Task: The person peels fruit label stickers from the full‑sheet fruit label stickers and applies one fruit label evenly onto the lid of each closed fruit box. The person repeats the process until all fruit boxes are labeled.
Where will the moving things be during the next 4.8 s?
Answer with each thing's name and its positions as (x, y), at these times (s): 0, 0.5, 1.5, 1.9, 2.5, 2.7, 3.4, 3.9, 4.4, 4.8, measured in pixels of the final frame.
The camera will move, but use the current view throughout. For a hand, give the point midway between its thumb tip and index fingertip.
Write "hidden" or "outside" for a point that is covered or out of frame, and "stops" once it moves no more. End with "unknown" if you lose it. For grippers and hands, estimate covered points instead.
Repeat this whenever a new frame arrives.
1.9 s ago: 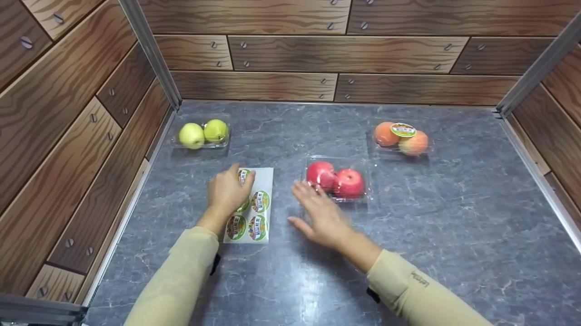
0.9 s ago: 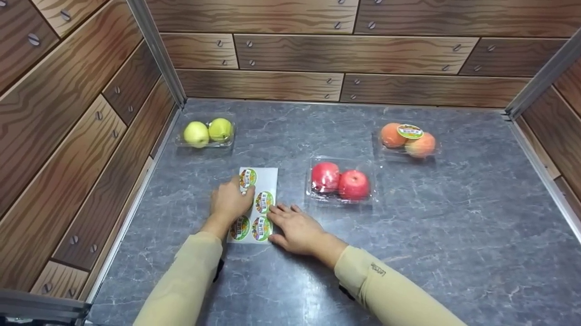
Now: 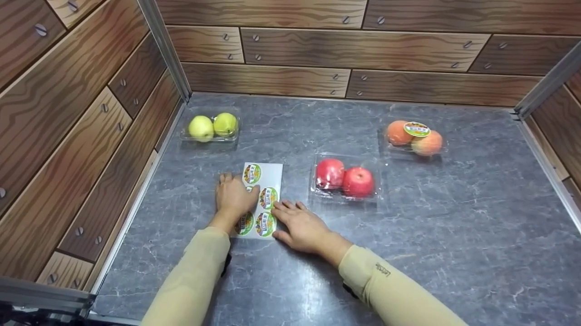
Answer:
white sheet of fruit label stickers: (259, 201) (260, 199) (258, 196) (261, 192) (270, 171) (279, 163) (300, 161) (311, 167) (314, 171) (311, 172)
oval fruit label sticker: (252, 173) (255, 172) (254, 166) (256, 161) (267, 140) (275, 135) (300, 133) (313, 137) (321, 140) (318, 141)
left hand: (258, 187) (264, 189) (262, 181) (263, 176) (272, 157) (279, 153) (302, 152) (316, 158) (326, 163) (325, 163)

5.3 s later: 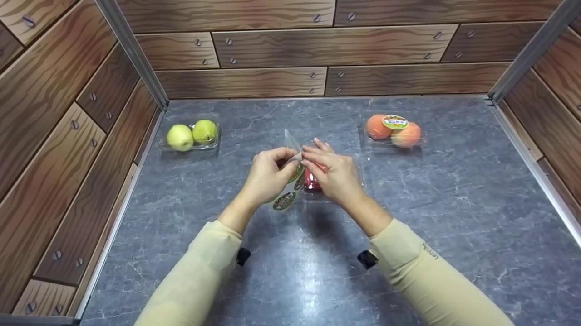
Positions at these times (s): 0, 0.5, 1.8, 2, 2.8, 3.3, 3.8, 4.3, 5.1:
white sheet of fruit label stickers: (291, 175) (291, 176) (283, 176) (280, 177) (267, 183) (258, 187) (244, 199) (237, 207) (234, 208)
oval fruit label sticker: (295, 146) (295, 146) (297, 149) (298, 148) (302, 149) (304, 150) (308, 151) (311, 151) (314, 152)
left hand: (309, 165) (308, 165) (293, 166) (289, 167) (274, 172) (264, 172) (249, 175) (238, 182) (230, 187)
right hand: (309, 163) (311, 162) (317, 158) (318, 158) (321, 158) (324, 158) (328, 158) (330, 158) (334, 159)

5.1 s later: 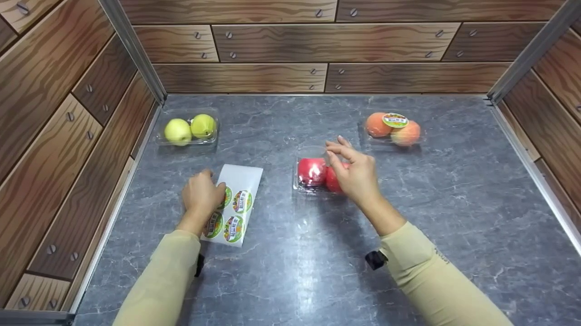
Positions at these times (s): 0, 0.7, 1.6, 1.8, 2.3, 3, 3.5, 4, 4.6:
oval fruit label sticker: (314, 149) (316, 147) (319, 139) (317, 140) (317, 141) (317, 144) (324, 134) stops
left hand: (228, 182) (256, 159) (324, 158) (326, 159) (326, 160) (326, 158) (325, 144) stops

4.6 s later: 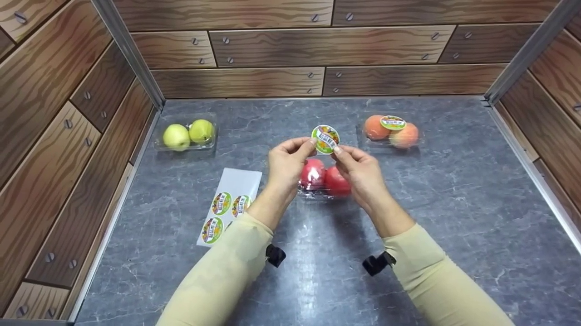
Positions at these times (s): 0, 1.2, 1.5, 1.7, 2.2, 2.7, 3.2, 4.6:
oval fruit label sticker: (325, 139) (329, 150) (329, 152) (329, 154) (330, 161) (331, 168) stops
left hand: (323, 146) (324, 152) (323, 155) (323, 157) (324, 165) (326, 171) (324, 172) (322, 174)
right hand: (342, 154) (349, 160) (348, 160) (349, 161) (350, 166) (351, 171) stops

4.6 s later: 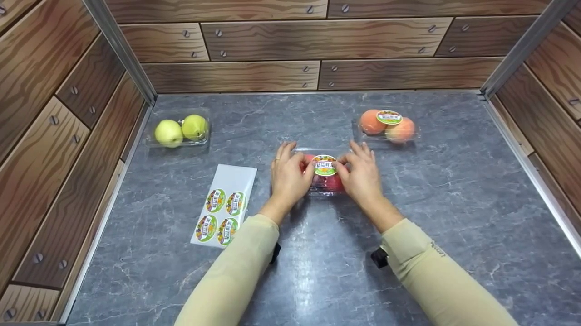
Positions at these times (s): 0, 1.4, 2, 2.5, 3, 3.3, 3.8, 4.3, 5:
left hand: (318, 170) (318, 157) stops
right hand: (344, 170) (349, 156) (342, 155) stops

